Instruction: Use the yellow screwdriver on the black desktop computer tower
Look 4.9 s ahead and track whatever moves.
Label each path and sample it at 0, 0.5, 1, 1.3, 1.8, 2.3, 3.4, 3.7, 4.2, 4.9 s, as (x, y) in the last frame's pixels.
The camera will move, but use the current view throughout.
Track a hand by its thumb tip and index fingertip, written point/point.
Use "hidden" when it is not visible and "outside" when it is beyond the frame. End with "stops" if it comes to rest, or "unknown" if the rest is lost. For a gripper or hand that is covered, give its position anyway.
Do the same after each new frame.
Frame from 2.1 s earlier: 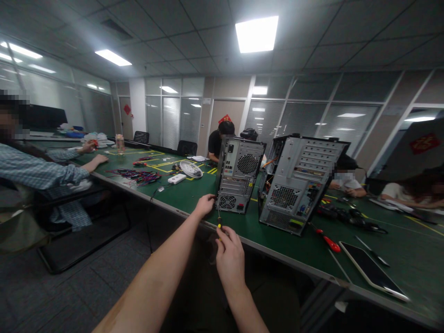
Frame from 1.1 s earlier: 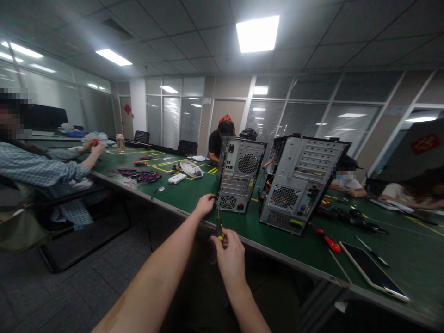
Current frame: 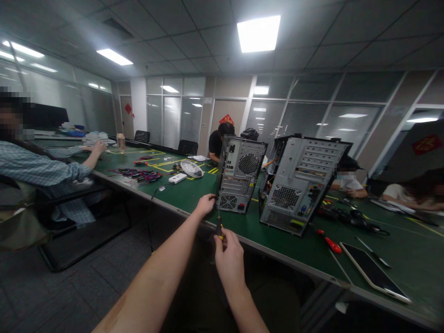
yellow and black screwdriver: (219, 227) (219, 217) (220, 221) (222, 224) (221, 223) hidden (219, 225) (219, 222) (221, 222) (235, 259)
left hand: (213, 199)/(217, 196) (213, 199)/(217, 196) (214, 199)/(217, 196) (215, 200)/(217, 196) (215, 200)/(217, 196) (214, 200)/(217, 196) (215, 199)/(217, 196) (214, 200)/(217, 196) (215, 200)/(217, 197) (194, 196)/(194, 192)
right hand: (220, 236)/(218, 230) (219, 227)/(218, 223) (219, 228)/(221, 224) (221, 227)/(223, 228) (224, 226)/(220, 232) unknown

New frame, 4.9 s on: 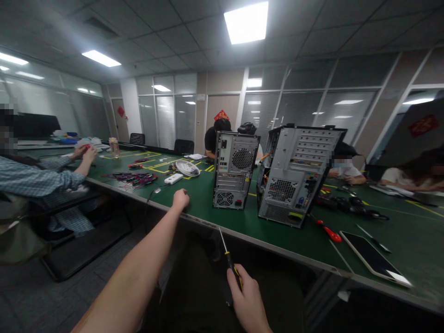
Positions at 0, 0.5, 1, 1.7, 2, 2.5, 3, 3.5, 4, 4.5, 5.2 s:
yellow and black screwdriver: (229, 258) (234, 266) (249, 258) (250, 237) (248, 236) (247, 236) (247, 236) (246, 233) (244, 230) stops
left hand: (187, 196)/(187, 192) (191, 196)/(192, 196) (235, 208)/(233, 208) (235, 202)/(239, 208) (236, 202)/(239, 209) (236, 202)/(239, 209) (238, 204)/(240, 211) (238, 207)/(239, 210) (236, 212)/(232, 207) (238, 216)/(234, 207) (239, 216)/(235, 207)
right hand: (229, 268)/(225, 274) (235, 282)/(230, 280) (247, 271)/(247, 266) (250, 245)/(250, 238) (248, 245)/(248, 237) (247, 246)/(247, 237) (247, 246)/(247, 236) (247, 242)/(247, 233) (245, 238)/(244, 230) stops

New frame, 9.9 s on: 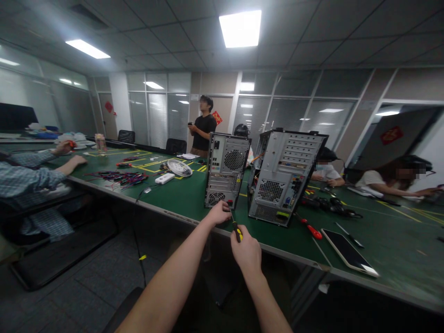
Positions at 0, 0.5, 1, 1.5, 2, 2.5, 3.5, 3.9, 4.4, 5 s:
yellow and black screwdriver: (235, 226) (241, 227) (239, 225) (241, 228) (241, 227) (256, 239) (247, 240) (247, 240) (251, 235) (248, 234)
left hand: (232, 215)/(229, 207) (229, 217)/(229, 207) (229, 218)/(230, 207) (229, 217)/(230, 207) (229, 217)/(231, 208) (230, 221)/(233, 210) (230, 220)/(233, 211) (230, 219)/(233, 211) (229, 216)/(233, 212) (233, 220)/(236, 212)
right hand: (235, 232)/(237, 228) (242, 234)/(243, 230) (240, 233)/(241, 227) (242, 234)/(242, 229) (242, 233)/(242, 227) (259, 243)/(256, 238) (249, 246)/(246, 240) (250, 246)/(248, 240) (253, 242)/(251, 234) (250, 240)/(248, 233)

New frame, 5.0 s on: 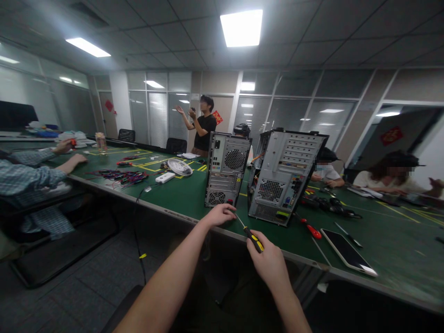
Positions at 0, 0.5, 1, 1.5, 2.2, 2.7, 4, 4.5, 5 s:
yellow and black screwdriver: (248, 233) (248, 233) (248, 233) (248, 233) (248, 233) (244, 229) (239, 223) stops
left hand: (234, 219)/(237, 211) (233, 219)/(237, 213) (233, 219)/(237, 212) (232, 219)/(237, 212) (232, 218)/(237, 212) (228, 217)/(234, 210) (229, 215)/(228, 205) stops
right hand: (250, 239)/(248, 232) (250, 239)/(248, 232) (251, 240)/(249, 232) (249, 241)/(248, 231) (250, 241)/(248, 231) (245, 237)/(244, 227) (240, 231)/(240, 223) stops

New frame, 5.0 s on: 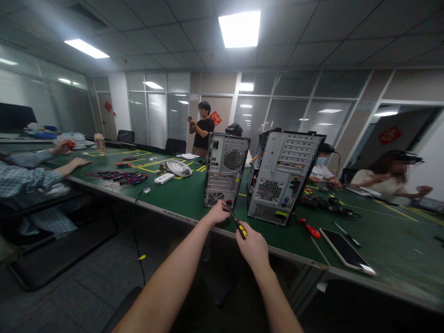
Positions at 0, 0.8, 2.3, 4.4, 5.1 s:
right hand: (239, 230)/(239, 223) (241, 225)/(240, 225) (240, 236)/(238, 231) stops

